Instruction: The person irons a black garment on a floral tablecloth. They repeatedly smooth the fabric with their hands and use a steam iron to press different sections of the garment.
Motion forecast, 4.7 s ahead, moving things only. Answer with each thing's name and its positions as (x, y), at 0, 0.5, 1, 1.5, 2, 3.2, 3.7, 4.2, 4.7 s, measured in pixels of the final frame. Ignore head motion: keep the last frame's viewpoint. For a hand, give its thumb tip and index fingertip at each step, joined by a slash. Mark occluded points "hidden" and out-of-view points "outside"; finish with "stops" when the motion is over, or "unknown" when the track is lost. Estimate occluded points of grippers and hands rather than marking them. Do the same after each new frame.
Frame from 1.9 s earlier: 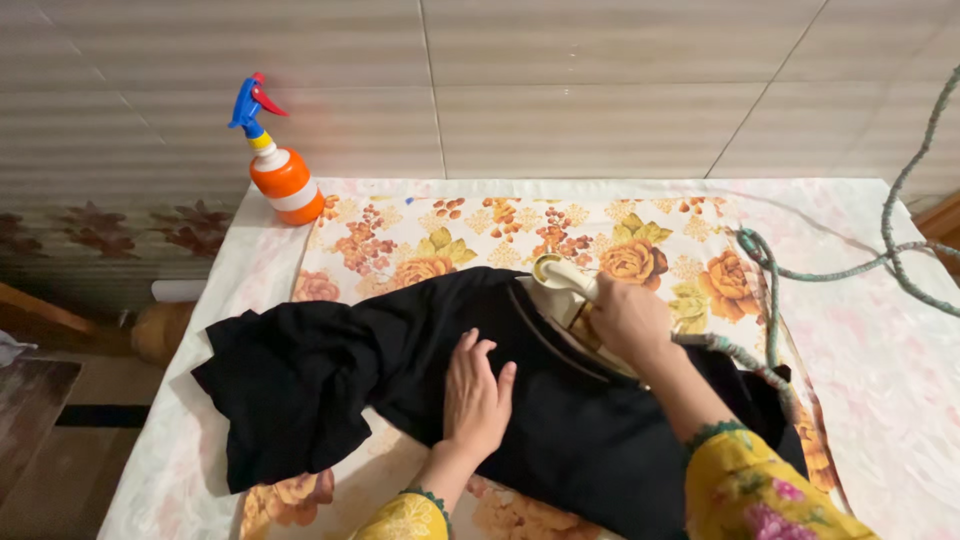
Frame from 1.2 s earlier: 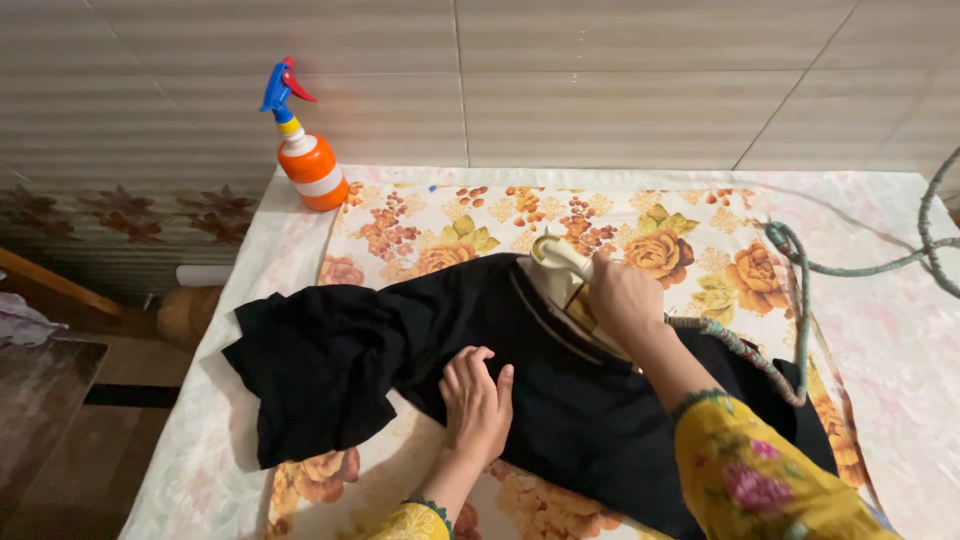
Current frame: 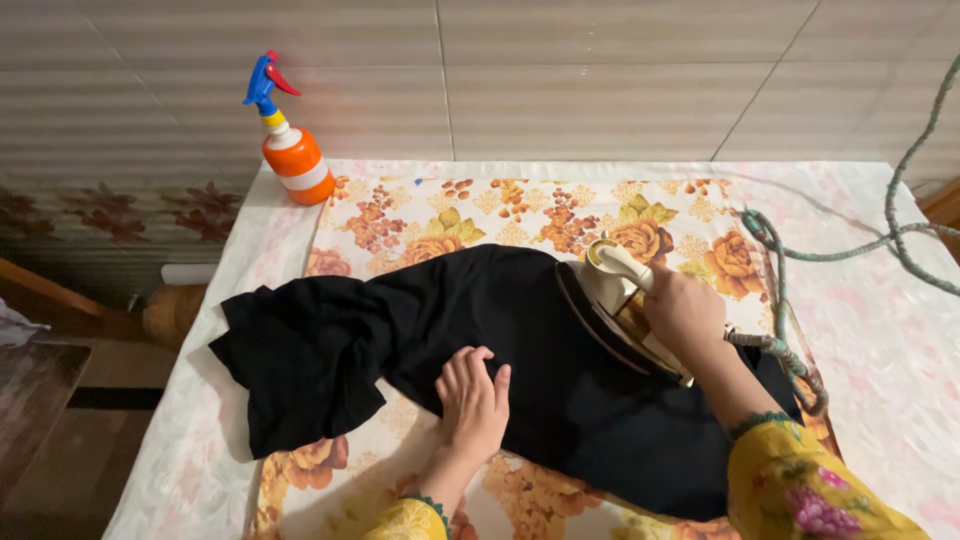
cream corded iron: (630, 318) (586, 400) (549, 375) (531, 337) (540, 395) (579, 370) (579, 467) (544, 435) (585, 376)
left hand: (506, 368)/(488, 352) (479, 369)/(463, 358) (456, 363)/(441, 352) (443, 365)/(430, 354) (438, 378)/(417, 373) (551, 494)/(570, 488) (465, 441)/(453, 429) (433, 399)/(419, 392) (474, 392)/(457, 383)
right hand: (657, 286)/(654, 284) (608, 382)/(613, 375) (572, 355)/(565, 340) (549, 304)/(546, 304) (560, 373)/(558, 361) (598, 357)/(595, 342) (603, 458)/(593, 426) (561, 420)/(562, 405) (608, 354)/(609, 349)

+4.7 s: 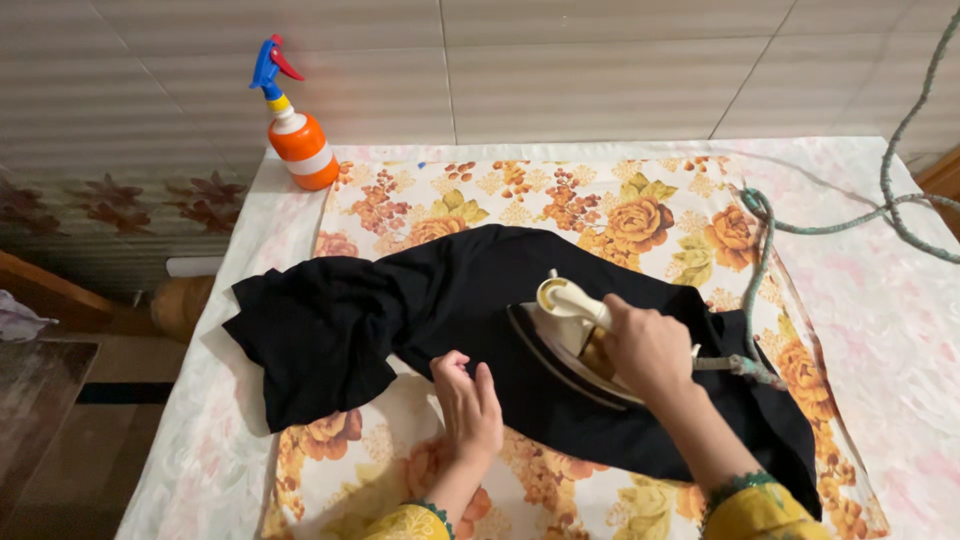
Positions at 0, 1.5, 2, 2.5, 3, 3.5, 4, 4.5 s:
cream corded iron: (591, 348) (661, 218) (677, 212) stops
black garment: (502, 333) (502, 333) (502, 333) (532, 337) (533, 366) (547, 351) (568, 322) (551, 321)
left hand: (483, 365)/(466, 357) (541, 311)/(524, 298) (513, 334)/(503, 314) (474, 322)/(446, 291) (455, 320)/(406, 282) (479, 289)/(452, 250) (518, 290)/(522, 280) (481, 324)/(457, 288)
right hand: (613, 324)/(614, 320) (684, 185)/(682, 180) (632, 278)/(623, 261) (655, 332)/(654, 301) (689, 353)/(682, 333) (764, 407)/(765, 414) (688, 378)/(688, 355) (696, 423)/(696, 354)

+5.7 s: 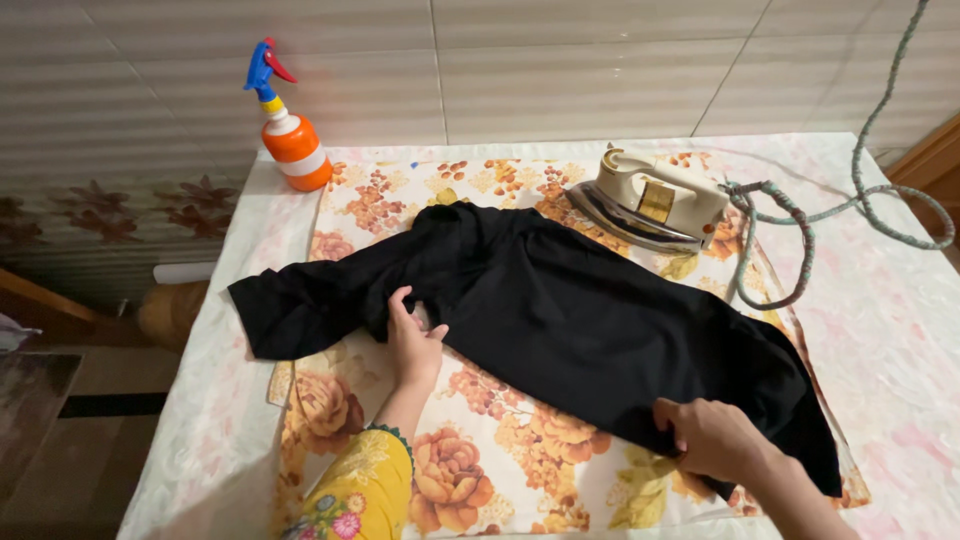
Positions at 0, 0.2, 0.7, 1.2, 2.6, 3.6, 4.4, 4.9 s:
cream corded iron: (651, 204) (651, 204) (651, 204) (651, 204) (651, 204) (638, 212) (626, 249) (598, 269)
black garment: (533, 312) (531, 313) (531, 310) (545, 309) (556, 313) (519, 302) stops
left hand: (446, 331)/(410, 289) (440, 336)/(418, 297) (439, 336)/(436, 313) (519, 325)/(519, 308) (551, 243)/(552, 236) (546, 300)/(529, 263) (523, 289)/(502, 264) (513, 303)/(491, 281)
right hand: (691, 467)/(672, 430) (689, 480)/(681, 438) (645, 405)/(657, 396) (632, 380)/(635, 309) (613, 344)/(644, 275) (649, 193)/(651, 179) (641, 229)/(638, 198) (610, 238)/(613, 237)

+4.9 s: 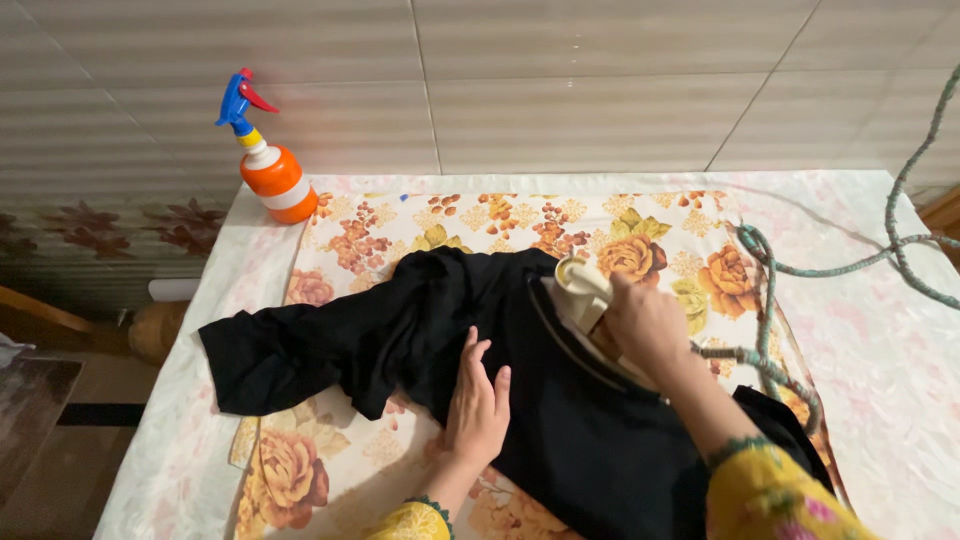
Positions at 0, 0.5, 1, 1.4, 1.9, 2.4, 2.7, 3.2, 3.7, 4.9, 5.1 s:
cream corded iron: (603, 330) (606, 352) (618, 312) (597, 388) (594, 342) (524, 358) (504, 437) (543, 457) (506, 420) (582, 379) (606, 327)
left hand: (504, 367)/(483, 338) (504, 371)/(481, 351) (494, 379)/(471, 359) (454, 369)/(460, 349) (434, 363)/(432, 337) (421, 384)/(408, 353) (388, 383)/(378, 357) (425, 381)/(384, 357) (405, 398)/(376, 373) (459, 386)/(450, 368) (468, 384)/(459, 365)
right hand: (618, 296)/(621, 295) (625, 322)/(630, 317) (640, 271)/(643, 270) (612, 376)/(600, 356) (606, 315)/(606, 310) (539, 326)/(535, 328) (526, 414)/(519, 403) (569, 431)/(566, 417) (527, 395)/(523, 383) (620, 345)/(614, 350) (636, 291)/(632, 293)

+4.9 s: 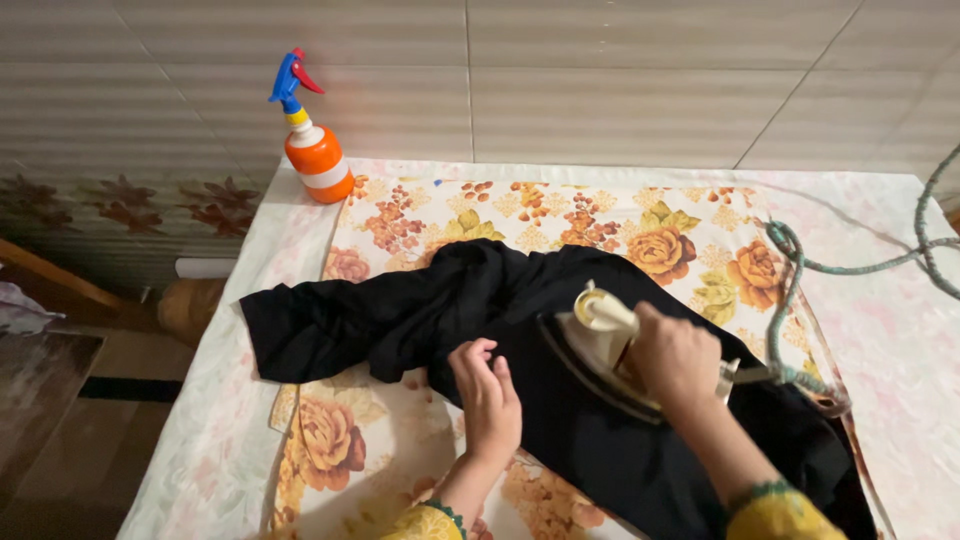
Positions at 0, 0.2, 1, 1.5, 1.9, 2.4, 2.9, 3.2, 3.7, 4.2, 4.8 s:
cream corded iron: (618, 355) (638, 308) (627, 411) (668, 328) (691, 282) (717, 259) (738, 262) stops
black garment: (543, 363) (543, 363) (543, 363) (543, 363) (543, 363) (543, 363) (543, 363) (525, 404) (553, 399) (632, 455) (661, 435)
left hand: (499, 358)/(491, 341) (508, 356)/(500, 338) (515, 360)/(509, 342) (536, 360)/(533, 339) (555, 361)/(552, 342) (540, 357)/(528, 331) (463, 344)/(429, 305) (460, 326)/(449, 311) (494, 335)/(494, 322) (519, 360)/(514, 306) (444, 301)/(431, 284)
right hand: (652, 326)/(646, 331) (667, 276)/(662, 278) (653, 392)/(654, 381) (698, 295)/(694, 299) (722, 252)/(714, 252) (738, 237)/(753, 215) (644, 298)/(649, 261) (556, 338)/(554, 334) (602, 322)/(607, 311) (605, 406)/(604, 387) (767, 392)/(763, 362)

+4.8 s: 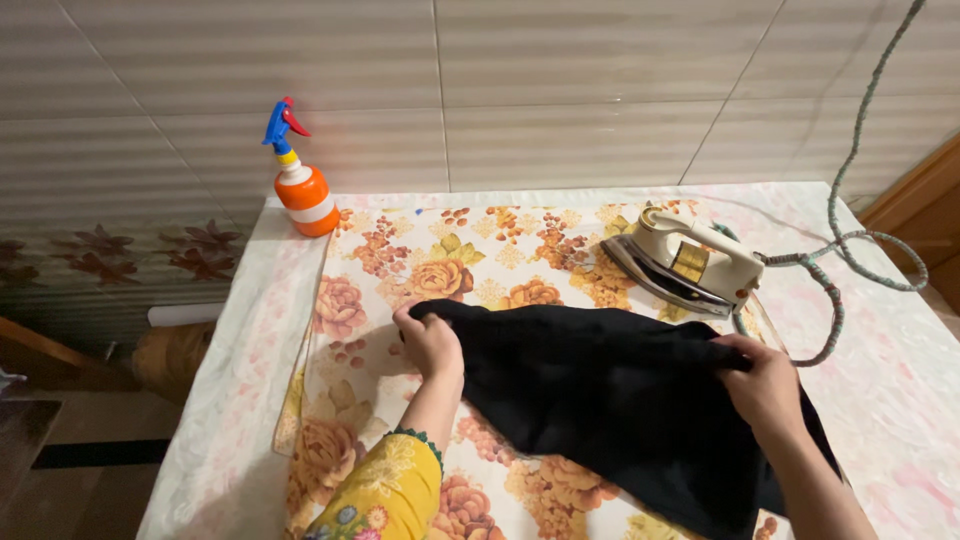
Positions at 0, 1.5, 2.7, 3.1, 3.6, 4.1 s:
left hand: (427, 318)/(414, 304) (531, 337)/(523, 308) (440, 316)/(430, 278) (554, 375)/(542, 371) (530, 373)/(502, 331) (571, 347)/(554, 321)
right hand: (720, 373)/(714, 347) (719, 410)/(719, 367) (732, 371)/(715, 333) (721, 362)/(718, 341) (783, 322)/(752, 318) (719, 334)/(687, 339)

